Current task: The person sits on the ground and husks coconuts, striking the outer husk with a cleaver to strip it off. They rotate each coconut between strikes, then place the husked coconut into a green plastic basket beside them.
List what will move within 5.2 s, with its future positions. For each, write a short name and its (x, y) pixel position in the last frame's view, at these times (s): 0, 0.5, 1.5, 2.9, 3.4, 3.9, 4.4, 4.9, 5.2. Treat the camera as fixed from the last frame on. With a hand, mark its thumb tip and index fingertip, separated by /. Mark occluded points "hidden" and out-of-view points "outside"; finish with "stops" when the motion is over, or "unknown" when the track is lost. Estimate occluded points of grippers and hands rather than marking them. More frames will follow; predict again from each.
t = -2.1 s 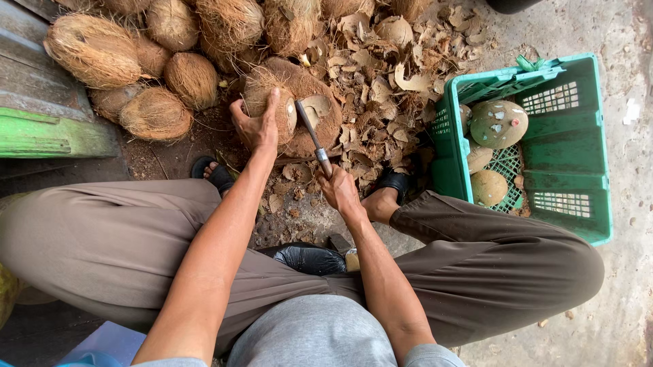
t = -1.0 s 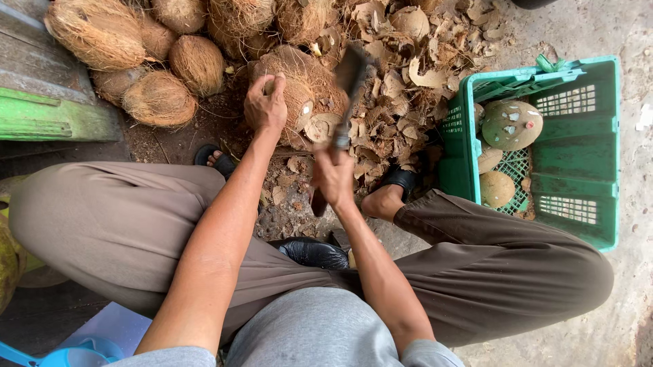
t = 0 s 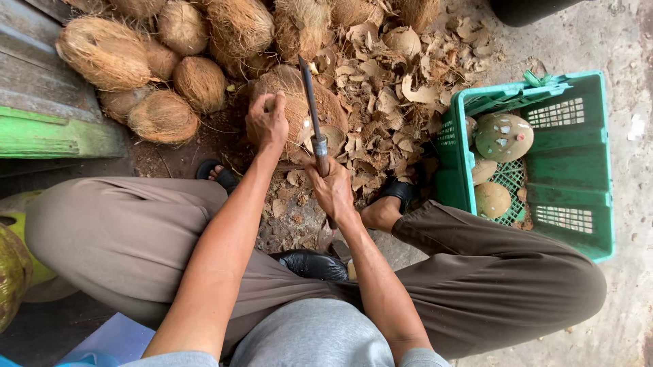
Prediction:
partly shelled coconut: (280, 120) (275, 126) (275, 124) (275, 125) (276, 124) (274, 126) (269, 126) (266, 124) (272, 122)
wooden-handled cleaver: (319, 143) (331, 145) (319, 148) (343, 141) (338, 140) (339, 139) (325, 154) (318, 157) (330, 146)
left hand: (278, 94)/(277, 107) (268, 102)/(267, 106) (271, 96)/(271, 104) (281, 108)/(263, 95) (283, 103)/(271, 105) (279, 101)/(264, 101) (265, 105)/(261, 99) (272, 106)/(245, 94) (273, 97)/(256, 97)
right hand: (307, 164)/(313, 177) (320, 161)/(327, 169) (304, 160)/(314, 175) (331, 161)/(333, 166) (323, 162)/(328, 170) (319, 156)/(322, 172) (311, 177)/(315, 188) (308, 179)/(314, 188) (317, 163)/(324, 177)

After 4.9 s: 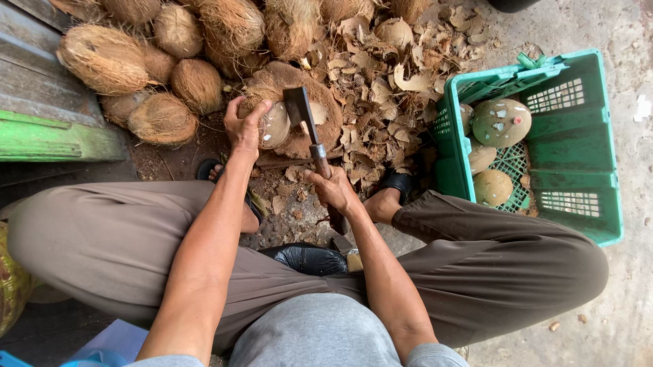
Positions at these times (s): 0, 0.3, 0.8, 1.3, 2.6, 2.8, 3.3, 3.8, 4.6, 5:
wooden-handled cleaver: (317, 151) (328, 138) (321, 141) (322, 129) (322, 146) (319, 147) (313, 147) (353, 113) (319, 141) (312, 149)
left hand: (269, 102)/(243, 92) (270, 94)/(254, 95) (265, 87)/(265, 100) (265, 86)/(265, 101) (267, 90)/(267, 94) (263, 90)/(265, 98) (264, 94)/(264, 102) (260, 88)/(264, 101) (259, 90)/(263, 100) (256, 83)/(260, 92)
right hand: (308, 173)/(314, 183) (315, 156)/(323, 170) (308, 158)/(316, 173) (309, 151)/(318, 166) (307, 161)/(316, 177) (307, 165)/(318, 180) (307, 164)/(307, 174) (335, 139)/(338, 144) (307, 155)/(311, 170) (300, 161)/(305, 169)

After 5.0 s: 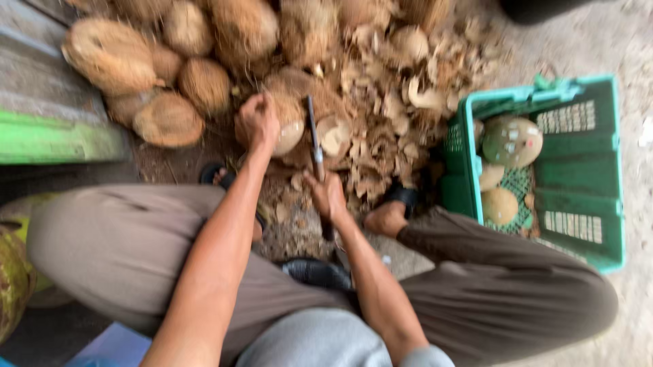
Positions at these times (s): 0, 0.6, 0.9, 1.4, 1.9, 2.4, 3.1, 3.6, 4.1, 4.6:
wooden-handled cleaver: (317, 156) (346, 142) (347, 135) (358, 129) (333, 148) (331, 148) (364, 128) (328, 147) (318, 153) (330, 149)
left hand: (265, 86)/(268, 96) (287, 101)/(275, 102) (279, 92)/(272, 93) (281, 96)/(275, 97) (291, 97)/(278, 97) (284, 93)/(265, 95) (269, 97)/(266, 100) (271, 93)/(266, 99) (274, 93)/(265, 96) (284, 109)/(266, 94)
right hand: (304, 168)/(309, 175) (330, 160)/(335, 173) (330, 159)/(333, 175) (331, 157)/(332, 170) (324, 160)/(325, 173) (323, 169)/(330, 174) (331, 156)/(333, 167) (311, 162)/(315, 175) (305, 177)/(307, 188) (321, 168)/(329, 173)

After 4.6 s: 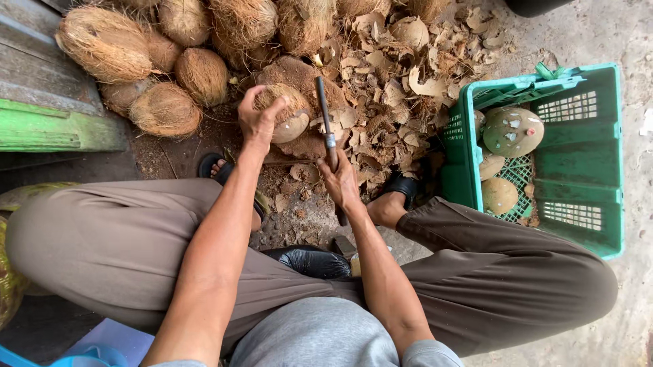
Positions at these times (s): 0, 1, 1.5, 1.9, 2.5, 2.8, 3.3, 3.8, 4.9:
wooden-handled cleaver: (330, 141) (324, 148) (323, 139) (331, 136) (329, 145) (355, 131) (317, 145) (330, 144) (341, 134)
left hand: (283, 99)/(265, 84) (275, 78)/(273, 84) (277, 85)/(273, 91) (287, 81)/(281, 90) (270, 83)/(272, 89) (277, 85)/(278, 92) (277, 84)/(275, 91) (285, 97)/(268, 81) (290, 93)/(275, 91)
right hand: (321, 159)/(329, 165) (313, 152)/(315, 169) (313, 157)/(320, 171) (319, 152)/(327, 166) (316, 160)/(321, 173) (325, 146)/(326, 163) (311, 161)/(312, 172) (319, 161)/(327, 165) (327, 156)/(328, 166)

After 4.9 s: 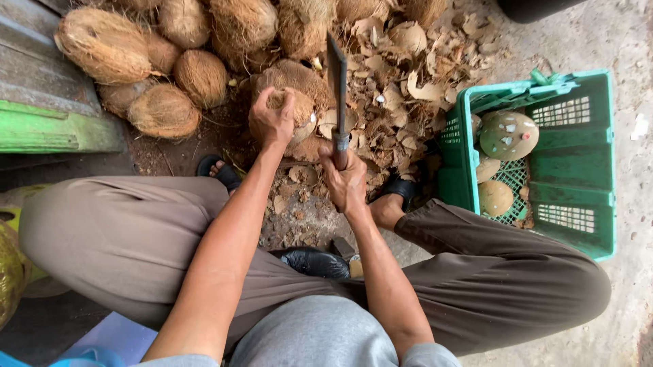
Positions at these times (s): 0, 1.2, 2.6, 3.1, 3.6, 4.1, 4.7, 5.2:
wooden-handled cleaver: (340, 137) (334, 143) (332, 136) (333, 137) (337, 135) (330, 145) (333, 145) (332, 154)
left hand: (289, 96)/(273, 94) (262, 92)/(255, 102) (273, 84)/(267, 94) (278, 88)/(269, 97) (278, 92)/(271, 99) (263, 89)/(262, 97) (291, 85)/(283, 94) (292, 89)/(285, 93)

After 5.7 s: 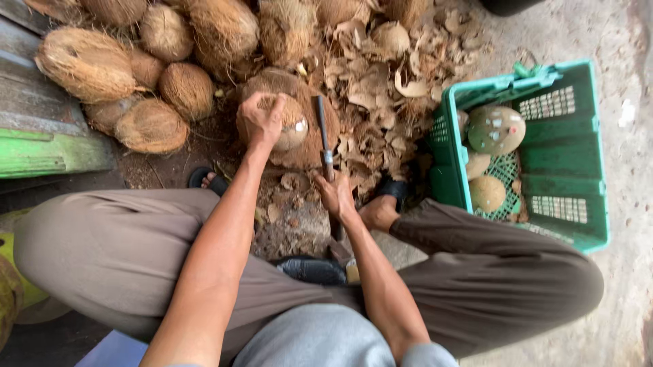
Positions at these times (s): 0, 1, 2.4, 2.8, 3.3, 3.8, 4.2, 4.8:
partly shelled coconut: (278, 122) (277, 121) (261, 123) (268, 122) (270, 123) (266, 128) (268, 124) (262, 120)
wooden-handled cleaver: (326, 159) (342, 144) (314, 147) (314, 150) (323, 143) (310, 150) (312, 156) (311, 157)
left hand: (278, 92)/(274, 102) (276, 94)/(270, 104) (251, 101)/(248, 103) (265, 94)/(262, 98) (267, 99)/(262, 100) (267, 98)/(265, 106) (264, 98)/(259, 102) (257, 108)/(244, 97)
right hand: (312, 166)/(320, 182) (319, 157)/(324, 177) (305, 166)/(312, 173) (304, 166)/(316, 180) (309, 164)/(311, 174) (303, 174)/(309, 187) (302, 180)/(304, 188) (303, 180)/(312, 192)

